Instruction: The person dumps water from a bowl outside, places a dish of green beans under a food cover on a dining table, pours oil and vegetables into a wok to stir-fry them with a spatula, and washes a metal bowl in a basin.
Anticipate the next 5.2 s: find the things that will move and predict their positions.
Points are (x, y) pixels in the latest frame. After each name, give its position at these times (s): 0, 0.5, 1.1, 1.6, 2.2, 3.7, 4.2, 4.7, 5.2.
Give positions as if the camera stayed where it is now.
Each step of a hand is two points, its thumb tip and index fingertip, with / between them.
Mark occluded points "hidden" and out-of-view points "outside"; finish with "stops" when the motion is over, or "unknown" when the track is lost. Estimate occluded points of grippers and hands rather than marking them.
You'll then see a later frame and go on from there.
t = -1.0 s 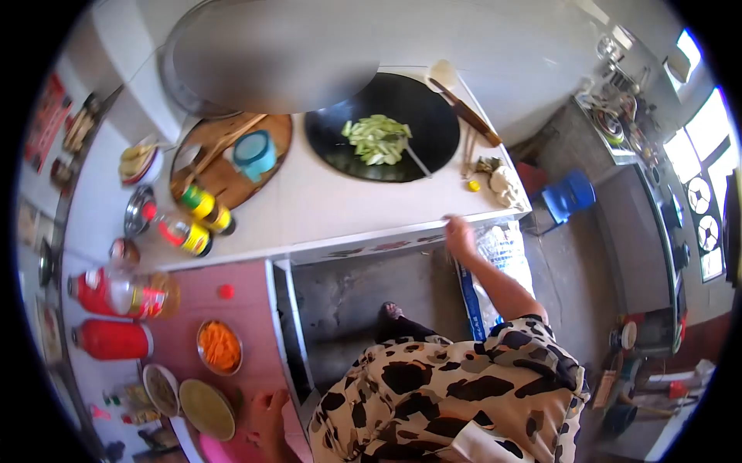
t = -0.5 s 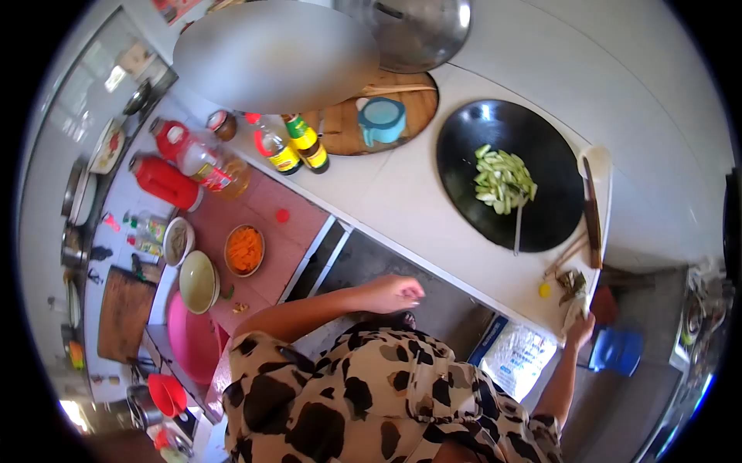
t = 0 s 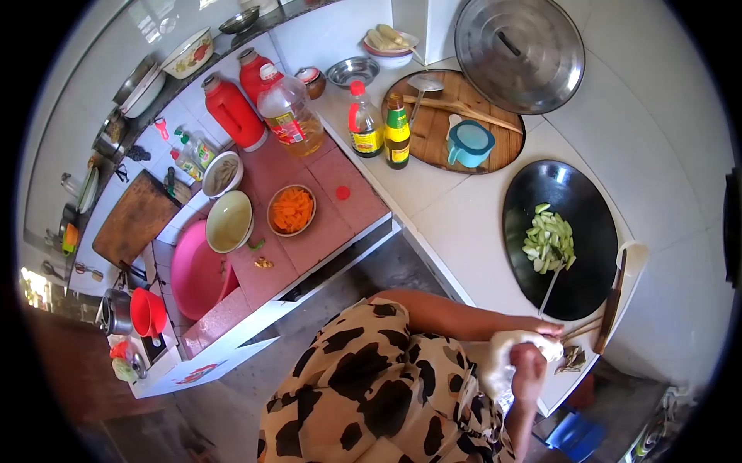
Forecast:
white cloth: (510, 353) (484, 264) (460, 239) (472, 214) (480, 214) (486, 227) stops
metal spatula: (553, 281) (553, 281) (553, 281) (553, 281) (559, 270) (572, 259) (568, 260) (570, 247) (551, 224)
sliced green vegetables: (548, 241) (548, 241) (548, 241) (548, 241) (548, 241) (560, 237) (568, 234) (565, 228) (570, 225)
left hand: (560, 326)/(557, 344) (503, 223)/(512, 211) (460, 284)/(471, 289) (467, 242)/(475, 222) (473, 224)/(477, 201) (467, 227)/(471, 213) stops
right hand: (522, 352)/(513, 350) (506, 243)/(506, 232) (464, 244)/(450, 234) (488, 241)/(482, 228) (553, 293)/(554, 286) (602, 254)/(598, 255) (598, 253)/(592, 254) (593, 241)/(589, 243) (587, 226)/(581, 226)

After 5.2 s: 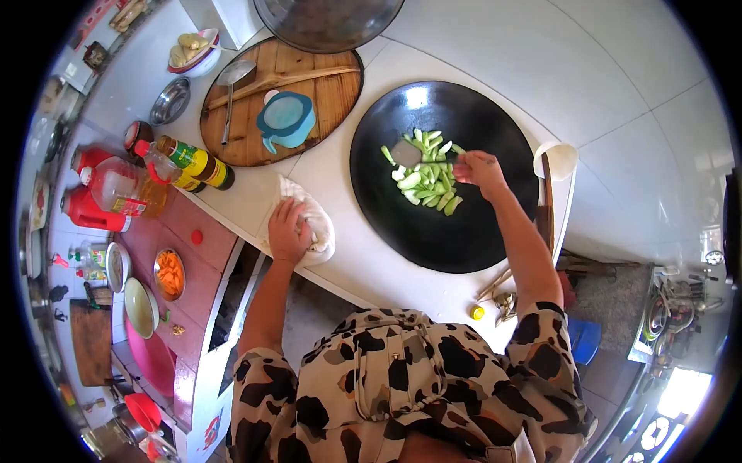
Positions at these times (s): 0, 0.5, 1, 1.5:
metal spatula: (429, 161) (497, 220) (508, 177) (476, 154)
sliced green vegetables: (428, 175) (442, 176) (442, 176) (450, 175)
right hand: (468, 154)/(460, 157) (524, 192)/(522, 198) (523, 166)/(520, 171) (490, 165)/(485, 164)

